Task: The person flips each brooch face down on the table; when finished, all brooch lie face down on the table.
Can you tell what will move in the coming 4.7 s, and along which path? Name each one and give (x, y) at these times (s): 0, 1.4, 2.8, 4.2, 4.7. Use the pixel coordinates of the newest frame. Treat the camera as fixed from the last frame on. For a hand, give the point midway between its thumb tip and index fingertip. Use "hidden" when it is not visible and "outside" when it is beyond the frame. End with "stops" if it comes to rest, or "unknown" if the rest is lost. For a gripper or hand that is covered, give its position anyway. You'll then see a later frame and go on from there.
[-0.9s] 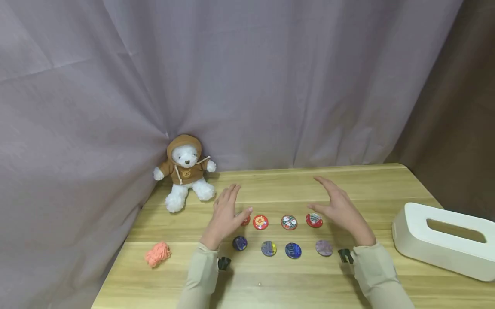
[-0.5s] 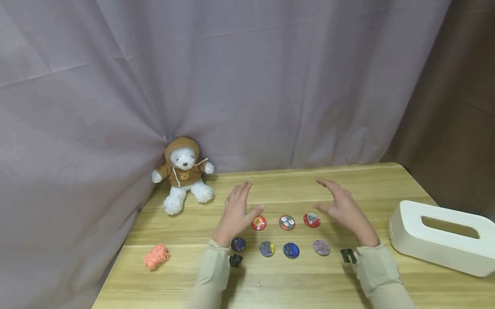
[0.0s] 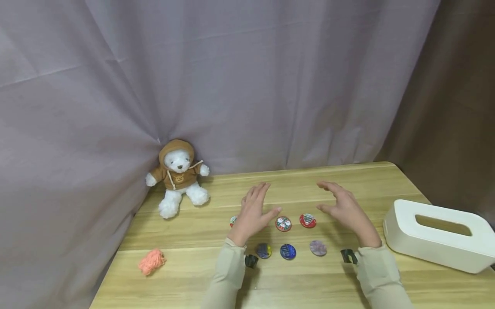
left hand: (283, 195) (311, 216) (308, 224) (311, 220) (311, 220)
right hand: (326, 193) (317, 212) (320, 224) stops

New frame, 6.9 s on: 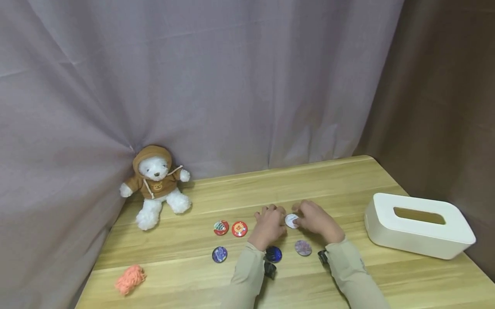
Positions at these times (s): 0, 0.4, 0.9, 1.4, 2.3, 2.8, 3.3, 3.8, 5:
left hand: (293, 222) (284, 219) (275, 223) (271, 227) (271, 225) stops
right hand: (301, 217) (294, 216) (285, 220) (282, 228) (282, 226) (282, 221) (281, 219) (280, 219) (284, 223)

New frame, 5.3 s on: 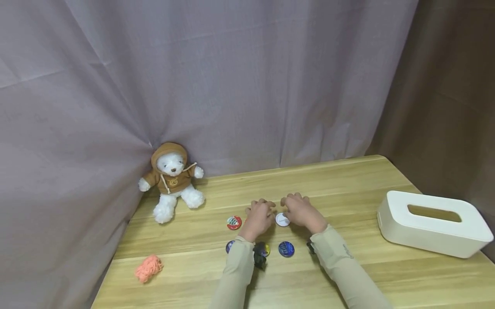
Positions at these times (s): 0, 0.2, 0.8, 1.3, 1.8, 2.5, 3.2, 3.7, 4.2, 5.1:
red brooch with orange-yellow design: (251, 222) (251, 222) (251, 222) (251, 222) (251, 224) (251, 223) (251, 223) (251, 222) (254, 216) (263, 219)
left hand: (283, 210) (279, 209) (266, 209) (257, 214) (257, 222) (256, 226) (256, 224) (254, 222) (259, 218) (268, 217)
right hand: (291, 210) (287, 208) (272, 209) (264, 214) (266, 223) (268, 222) (269, 223) (268, 221) (269, 215) (276, 214)

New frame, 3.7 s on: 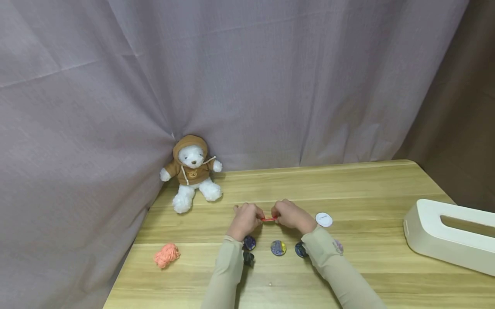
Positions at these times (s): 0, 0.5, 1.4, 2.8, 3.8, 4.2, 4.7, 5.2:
red brooch with orange-yellow design: (268, 220) (272, 214) (280, 218) (281, 219) (280, 221) (280, 221) hidden hidden
left hand: (271, 220) (276, 217) (285, 216) (286, 219) (278, 211) (268, 210) (256, 218) (254, 220)
right hand: (285, 221) (287, 214) (293, 214) (293, 218) (284, 207) (272, 207) (265, 215) (265, 219)

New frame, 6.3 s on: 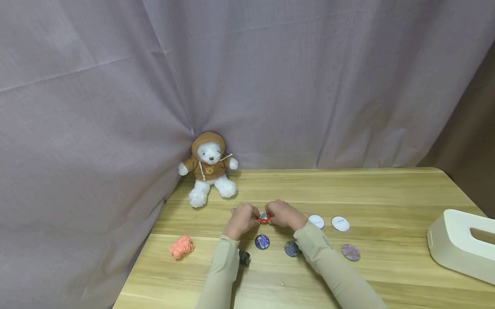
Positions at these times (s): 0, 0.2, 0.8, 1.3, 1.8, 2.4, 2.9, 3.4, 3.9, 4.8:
right hand: (279, 220) (280, 219) (281, 213) (281, 212) (282, 216) (282, 218) (284, 219) (282, 218) (276, 216) (277, 231)

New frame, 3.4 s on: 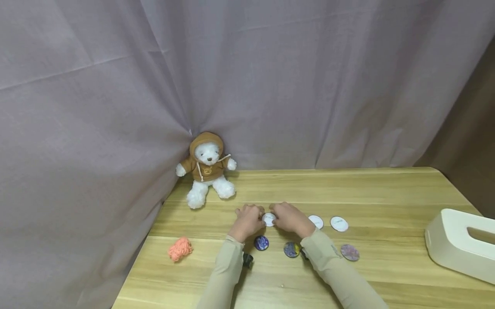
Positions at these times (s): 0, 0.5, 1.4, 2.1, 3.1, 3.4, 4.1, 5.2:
left hand: (271, 222) (270, 215) (266, 224) (261, 239) (264, 245) (265, 241) (270, 240) (270, 242)
right hand: (282, 218) (275, 217) (276, 232) (275, 244) (274, 243) (275, 239) (280, 240) (280, 240)

